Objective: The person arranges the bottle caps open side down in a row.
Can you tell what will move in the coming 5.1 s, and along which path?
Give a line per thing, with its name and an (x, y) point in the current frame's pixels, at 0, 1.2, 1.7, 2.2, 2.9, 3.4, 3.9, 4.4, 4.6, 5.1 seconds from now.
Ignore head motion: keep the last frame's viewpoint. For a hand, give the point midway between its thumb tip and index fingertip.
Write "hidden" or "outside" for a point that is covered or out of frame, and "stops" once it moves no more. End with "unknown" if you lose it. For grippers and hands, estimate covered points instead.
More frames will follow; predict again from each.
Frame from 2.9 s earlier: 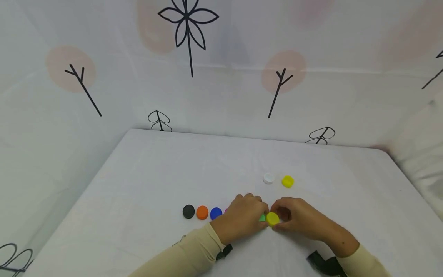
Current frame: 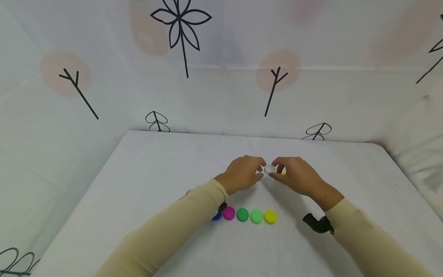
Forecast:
white bottle cap with blue logo: (269, 168) (272, 176) (273, 184) (279, 191) (285, 210) (284, 215) stops
left hand: (271, 171) (274, 180) (276, 187) (281, 194) (287, 212) (287, 216) (288, 217) (288, 215) (287, 203) (287, 183)
right hand: (278, 173) (279, 177) (280, 188) (284, 196) (290, 215) (289, 219) (290, 222) (291, 221) (295, 208) (294, 181)

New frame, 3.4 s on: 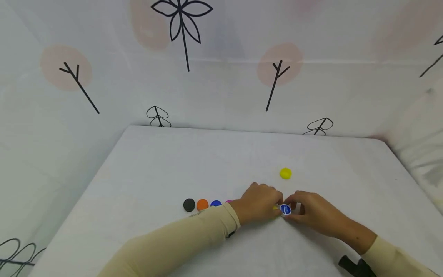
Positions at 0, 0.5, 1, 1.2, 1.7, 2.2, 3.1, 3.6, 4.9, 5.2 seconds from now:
left hand: (288, 211) (289, 212) (289, 210) (288, 198) (288, 178) (287, 176) (288, 173) (288, 168) (297, 169) (300, 177)
right hand: (290, 214) (291, 216) (291, 216) (295, 203) (295, 176) (293, 176) (293, 174) (294, 169) (300, 167) (302, 178)

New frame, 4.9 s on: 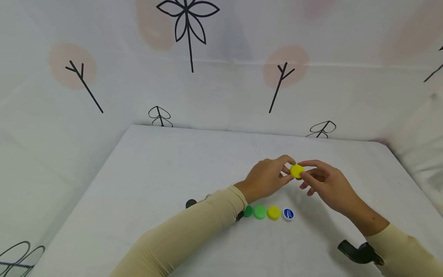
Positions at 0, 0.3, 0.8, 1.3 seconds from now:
yellow bottle cap: (297, 172) (300, 178) (301, 200) (300, 210)
left hand: (302, 173) (305, 181) (306, 203) (306, 215)
right hand: (305, 171) (307, 182) (308, 203) (306, 214)

